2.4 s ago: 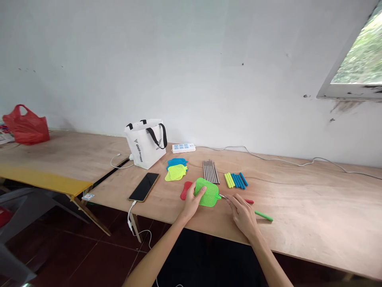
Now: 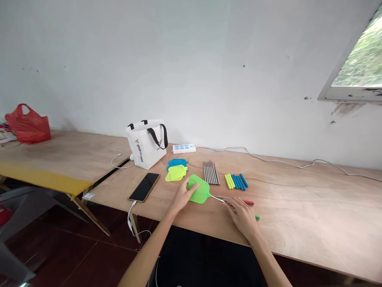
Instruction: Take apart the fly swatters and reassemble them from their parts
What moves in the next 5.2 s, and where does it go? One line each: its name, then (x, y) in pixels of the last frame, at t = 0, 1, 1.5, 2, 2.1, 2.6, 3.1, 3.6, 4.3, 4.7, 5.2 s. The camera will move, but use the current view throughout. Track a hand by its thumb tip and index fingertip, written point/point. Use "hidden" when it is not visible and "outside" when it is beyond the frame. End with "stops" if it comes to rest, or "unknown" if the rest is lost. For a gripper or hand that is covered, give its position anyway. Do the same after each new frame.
green fly swatter: (200, 190) (193, 193) (192, 193) (192, 194) (192, 194) (192, 194) (192, 194) (192, 194) (188, 181) (164, 173) (146, 168)
left hand: (199, 185)/(198, 182) (218, 207)/(219, 206) (213, 204)/(216, 198) (217, 209)/(218, 208) (217, 208)/(218, 209) (217, 208)/(218, 209) (217, 209)/(219, 208) (217, 209)/(218, 208) (210, 191)/(217, 199) (186, 174)/(191, 182) (170, 168)/(176, 178)
right hand: (226, 204)/(223, 202) (237, 207)/(226, 201) (236, 206)/(224, 197) (227, 206)/(219, 206) (227, 206)/(219, 205) (227, 206)/(219, 205) (227, 206)/(220, 206) (228, 202)/(228, 203) (222, 203)/(218, 204) (238, 199)/(235, 202) (254, 201)/(251, 202)

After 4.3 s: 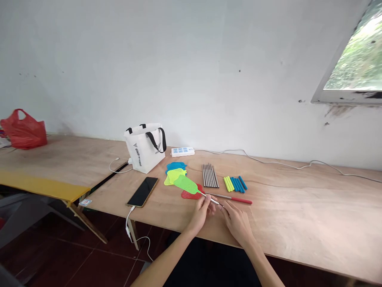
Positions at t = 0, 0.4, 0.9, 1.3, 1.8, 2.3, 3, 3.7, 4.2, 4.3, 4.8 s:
green fly swatter: (187, 185) (163, 177) (145, 172) (172, 183) (186, 188) (185, 189) (172, 181) (156, 172) (139, 168) (139, 169) (188, 192)
left hand: (209, 194)/(216, 202) (184, 178)/(190, 186) (168, 172)/(175, 182) (196, 186)/(207, 195) (209, 194)/(219, 205) (212, 196)/(218, 207) (194, 185)/(199, 195) (179, 178)/(184, 189) (163, 170)/(169, 181) (168, 173)/(175, 182) (215, 199)/(225, 207)
right hand: (221, 207)/(217, 208) (237, 202)/(235, 205) (253, 204)/(250, 205) (236, 204)/(231, 205) (219, 208)/(216, 211) (218, 208)/(219, 216) (226, 207)/(228, 215) (232, 206)/(232, 212) (238, 206)/(238, 213) (236, 206)/(237, 214) (219, 208)/(214, 210)

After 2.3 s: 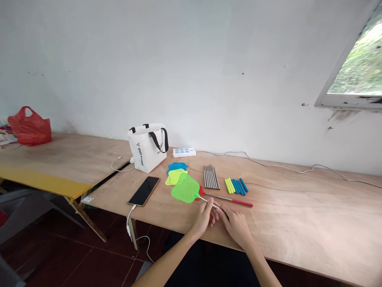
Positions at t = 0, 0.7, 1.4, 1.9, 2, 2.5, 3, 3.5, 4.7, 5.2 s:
green fly swatter: (186, 189) (174, 181) (159, 172) (142, 167) (142, 168) (189, 192) (168, 174) (142, 168) (190, 196) (189, 205)
left hand: (213, 197)/(219, 208) (195, 186)/(201, 195) (181, 178)/(186, 189) (165, 170)/(171, 181) (170, 172)/(177, 182) (216, 200)/(226, 208) (192, 180)/(196, 191) (164, 170)/(170, 180) (216, 200)/(218, 219) (223, 210)/(224, 226)
right hand: (219, 210)/(220, 217) (227, 208)/(229, 217) (233, 208)/(233, 214) (239, 207)/(239, 215) (238, 207)/(238, 216) (220, 210)/(215, 211) (231, 207)/(228, 211) (249, 210)/(246, 212) unknown

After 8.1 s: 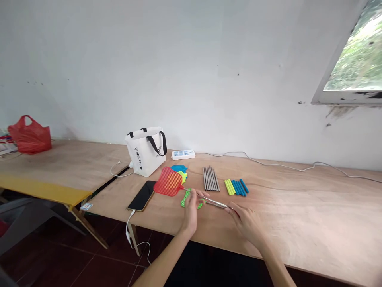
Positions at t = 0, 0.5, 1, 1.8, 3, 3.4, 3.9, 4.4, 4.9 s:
red fly swatter: (169, 182) (166, 177) (133, 170) (148, 175) (184, 191) (184, 192) (146, 177) (102, 174) (116, 169)
left hand: (195, 189)/(202, 198) (192, 188)/(198, 200) (157, 173)/(161, 183) (173, 179)/(182, 187) (211, 202)/(218, 210) (209, 201)/(217, 211) (171, 180)/(177, 191) (128, 172)/(136, 183) (149, 176)/(161, 183)
right hand: (228, 208)/(229, 215) (223, 211)/(222, 217) (239, 210)/(240, 218) (231, 210)/(236, 222) (215, 216)/(212, 208) (214, 215)/(212, 212) (227, 210)/(230, 217) (238, 210)/(240, 217) (236, 212)/(235, 214)

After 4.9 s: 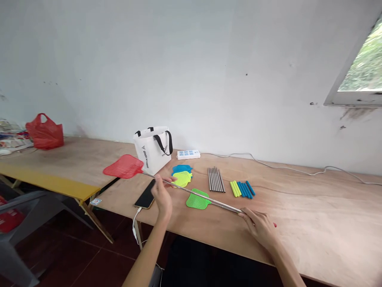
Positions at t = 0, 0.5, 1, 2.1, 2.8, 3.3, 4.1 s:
red fly swatter: (125, 167) (167, 184) (187, 188) (191, 189) (177, 182) (136, 170) (173, 174)
left hand: (156, 174)/(167, 181) (203, 193)/(213, 196) (221, 206)/(231, 207) (218, 202)/(225, 209) (199, 190)/(203, 202) (164, 174)/(167, 184) (199, 183)/(209, 187)
right hand: (242, 214)/(240, 216) (231, 213)/(228, 215) (225, 215)/(219, 215) (223, 214)/(219, 212) (225, 213)/(224, 216) (250, 213)/(256, 226) (229, 212)/(231, 222)

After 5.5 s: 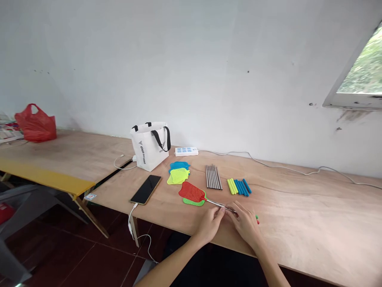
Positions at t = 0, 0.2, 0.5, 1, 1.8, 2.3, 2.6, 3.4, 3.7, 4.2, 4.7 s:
green fly swatter: (195, 202) (195, 202) (195, 202) (201, 189) stops
left hand: (226, 208)/(231, 211) (228, 210)/(233, 209) (227, 213)/(231, 210) (228, 224)/(232, 220) (225, 220)/(229, 219) stops
right hand: (228, 210)/(224, 211) (228, 209)/(227, 211) (228, 209)/(226, 212) (227, 210)/(224, 213) (235, 215)/(221, 207) (237, 218)/(221, 205) (234, 211)/(223, 205) (232, 209)/(225, 204) (235, 212)/(225, 203) (238, 215)/(225, 203) (233, 209)/(226, 203)

